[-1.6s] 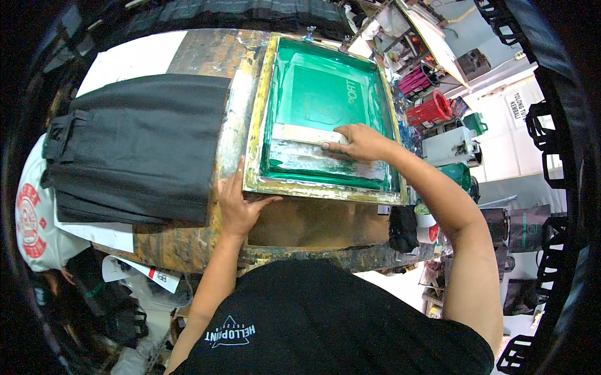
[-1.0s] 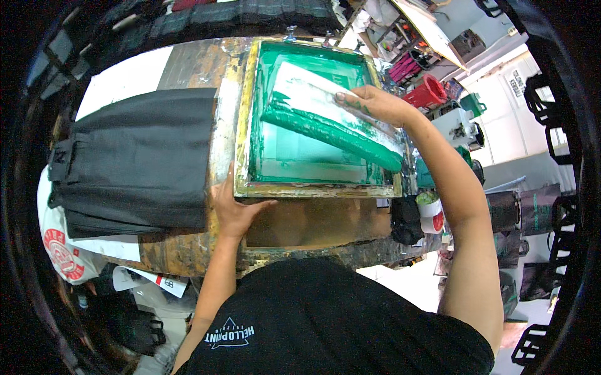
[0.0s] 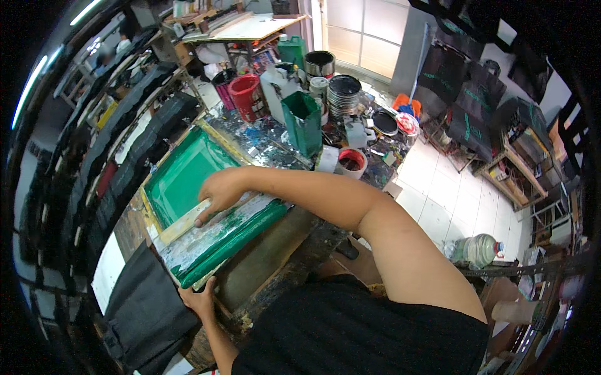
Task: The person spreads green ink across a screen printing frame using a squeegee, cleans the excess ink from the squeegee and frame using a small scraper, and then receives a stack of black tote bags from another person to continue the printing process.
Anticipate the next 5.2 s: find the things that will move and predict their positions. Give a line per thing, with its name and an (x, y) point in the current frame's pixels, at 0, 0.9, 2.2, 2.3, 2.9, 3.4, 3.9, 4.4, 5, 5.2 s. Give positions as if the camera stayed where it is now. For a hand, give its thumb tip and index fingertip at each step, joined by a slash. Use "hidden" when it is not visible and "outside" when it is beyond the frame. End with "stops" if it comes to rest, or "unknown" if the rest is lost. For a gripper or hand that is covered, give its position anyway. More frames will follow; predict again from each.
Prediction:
wooden-handled squeegee with green ink: (224, 230) (226, 188) (266, 88) (267, 86) (266, 82) (262, 49) (273, 54) (269, 51) (262, 38) (262, 38)
small ink scraper: (390, 157) (391, 157) (327, 16) (328, 16) (319, 19) outside (306, 19) (297, 54) (295, 99) (301, 104)
left hand: (212, 279)/(191, 280) (202, 210)/(212, 209) (236, 107)/(240, 108) (237, 106)/(240, 107) (239, 101)/(240, 102) (247, 67)/(246, 74) (260, 70)/(258, 75) (255, 69)/(254, 76) (251, 57)/(249, 64) (248, 58)/(246, 64)
right hand: (201, 228)/(214, 208) (394, 154)/(395, 144) (332, 25)/(328, 18) (331, 25)/(327, 18) (326, 27)/(319, 21) (306, 2)/outside (317, 25)/(309, 22) (310, 59)/(301, 55) (312, 104)/(303, 99) (319, 111)/(309, 104)

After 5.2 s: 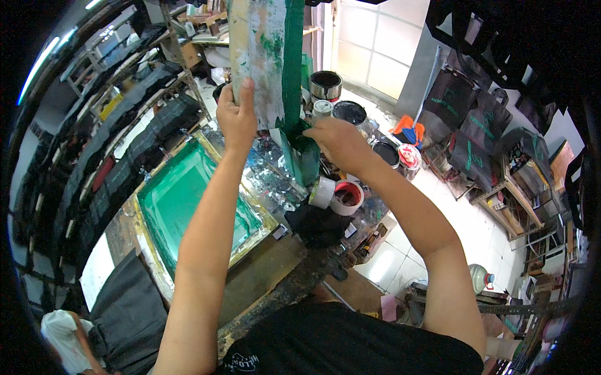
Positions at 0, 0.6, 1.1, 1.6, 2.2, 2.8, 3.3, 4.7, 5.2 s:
wooden-handled squeegee with green ink: (267, 58) (259, 69) (263, 82) (260, 87) (261, 82) (258, 75) (250, 81) (126, 232) (131, 240)
small ink scraper: (302, 135) (318, 145) (331, 64) (293, 22) (289, 29) (279, 86) (281, 121) (327, 145) (340, 166)
left hand: (249, 80)/(247, 85) (241, 89)/(247, 94) (243, 96)/(261, 98) (242, 104)/(265, 118) (247, 97)/(267, 110) (245, 85)/(261, 99) (238, 94)/(259, 94) (124, 257)/(137, 244) (127, 266)/(136, 258)
right hand: (320, 142)/(310, 134) (336, 156)/(328, 147) (338, 71)/(344, 66) (299, 27)/(303, 26) (296, 35)/(300, 33) (287, 96)/(288, 93) (291, 125)/(288, 118) (343, 149)/(335, 144) (350, 169)/(347, 162)

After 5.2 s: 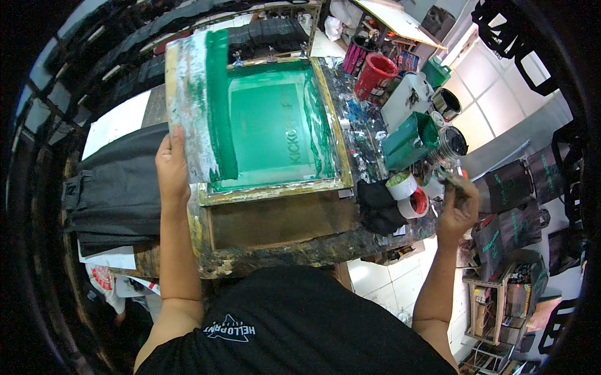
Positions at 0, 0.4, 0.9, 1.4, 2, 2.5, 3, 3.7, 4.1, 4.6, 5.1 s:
wooden-handled squeegee with green ink: (200, 106) (248, 82) (279, 81) (283, 76) (290, 82) (284, 86) (284, 88) (296, 92) (281, 83) (281, 102) (286, 106)
small ink scraper: (446, 177) (398, 181) (389, 205) (395, 205) (390, 202) (394, 206) (385, 203) (377, 199) (388, 205) (389, 208) (375, 203)
left hand: (176, 130)/(190, 127) (236, 82)/(228, 88) (274, 78)/(261, 79) (276, 73)/(263, 70) (286, 82)/(274, 80) (282, 87)/(268, 88) (284, 90)/(269, 92) (296, 93)/(282, 97) (274, 83)/(271, 92) (276, 102)/(262, 107) (284, 108)/(269, 111)
right hand: (451, 185)/(454, 179) (398, 190)/(402, 183) (392, 209)/(395, 206) (398, 208)/(400, 205) (392, 207)/(395, 203) (395, 210)/(398, 207) (387, 208)/(391, 204) (379, 206)/(384, 200) (389, 211)/(393, 205) (390, 213)/(395, 208) (376, 210)/(381, 204)

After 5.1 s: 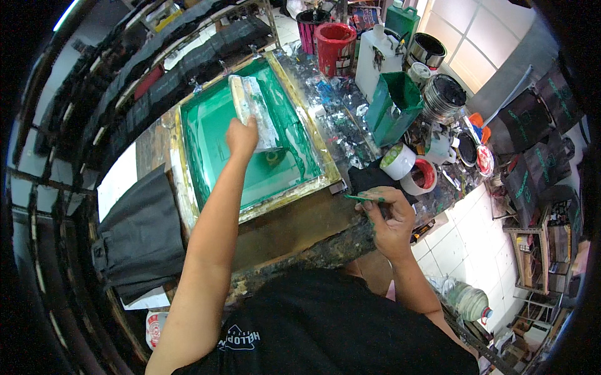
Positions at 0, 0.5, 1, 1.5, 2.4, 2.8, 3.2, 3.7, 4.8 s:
wooden-handled squeegee with green ink: (254, 114) (269, 115) (271, 116) (245, 108) (270, 142) (279, 139) (278, 140) (284, 72) (356, 29)
small ink scraper: (362, 198) (365, 199) (367, 205) (384, 211) (370, 207) (376, 206) (369, 211) (424, 62) outside
left hand: (252, 117)/(241, 124) (268, 118)/(256, 124) (270, 117)/(262, 127) (239, 117)/(239, 128) (270, 146)/(257, 154) (281, 143)/(269, 151) (276, 144)/(271, 152) (258, 92)/(265, 93) (325, 41)/(323, 42)
right hand: (366, 205)/(369, 198) (368, 204)/(372, 198) (370, 210)/(374, 203) (386, 214)/(391, 211) (374, 212)/(378, 206) (379, 211)/(385, 206) (372, 216)/(378, 209) (436, 79)/(436, 67) outside

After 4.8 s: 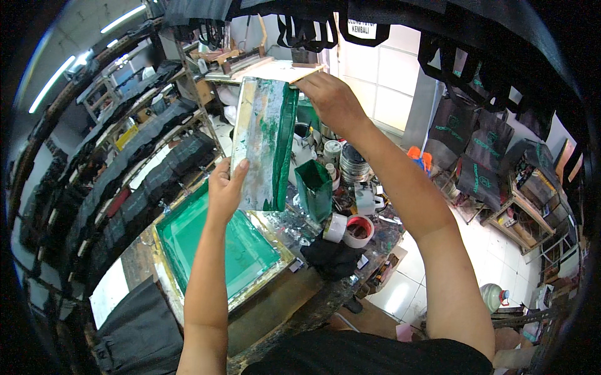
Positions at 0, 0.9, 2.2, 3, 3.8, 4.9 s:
wooden-handled squeegee with green ink: (264, 144) (273, 129) (258, 120) (227, 156) (216, 268) (226, 279)
small ink scraper: (294, 86) (297, 118) (322, 180) (353, 182) (312, 255) (279, 244)
left hand: (245, 162)/(246, 161) (265, 146)/(263, 144) (256, 143)/(253, 143) (221, 179)/(221, 177) (202, 276)/(196, 271) (217, 283)/(210, 281)
right hand: (310, 95)/(302, 88) (309, 123)/(304, 118) (338, 187)/(329, 182) (371, 185)/(358, 180) (322, 255)/(318, 251) (281, 244)/(279, 240)

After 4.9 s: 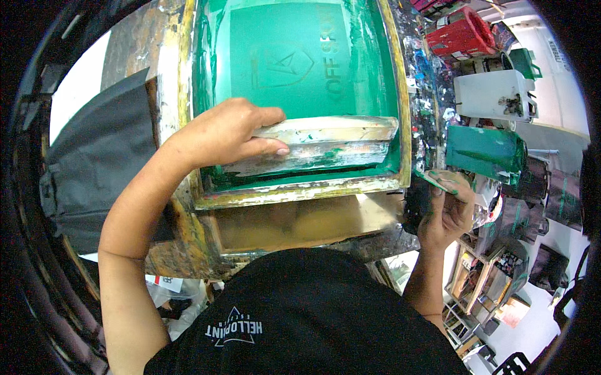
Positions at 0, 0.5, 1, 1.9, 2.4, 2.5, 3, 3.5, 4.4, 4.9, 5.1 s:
wooden-handled squeegee with green ink: (305, 150) (302, 139) (296, 66) (240, 74) (241, 129) (244, 138) (255, 144) (278, 69) (254, 46) (247, 45) (247, 46)
small ink scraper: (434, 182) (451, 215) (460, 241) (538, 250) (464, 44) (432, 37) (446, 91) hidden hidden hidden hidden
left hand: (284, 150)/(265, 129) (283, 139)/(277, 121) (250, 70)/(258, 79) (171, 55)/(172, 14) (198, 130)/(200, 38) (209, 134)/(210, 46) (206, 136)/(217, 54) unknown
right hand: (435, 184)/(441, 181) (454, 222)/(458, 219) (462, 249)/(465, 247) (545, 263)/(555, 241) (485, 82)/(480, 58) (466, 72)/(458, 51) (447, 122)/(449, 98) (309, 29)/(358, 48) (253, 27)/(292, 39) (243, 30)/(282, 43) (245, 30)/(280, 47)

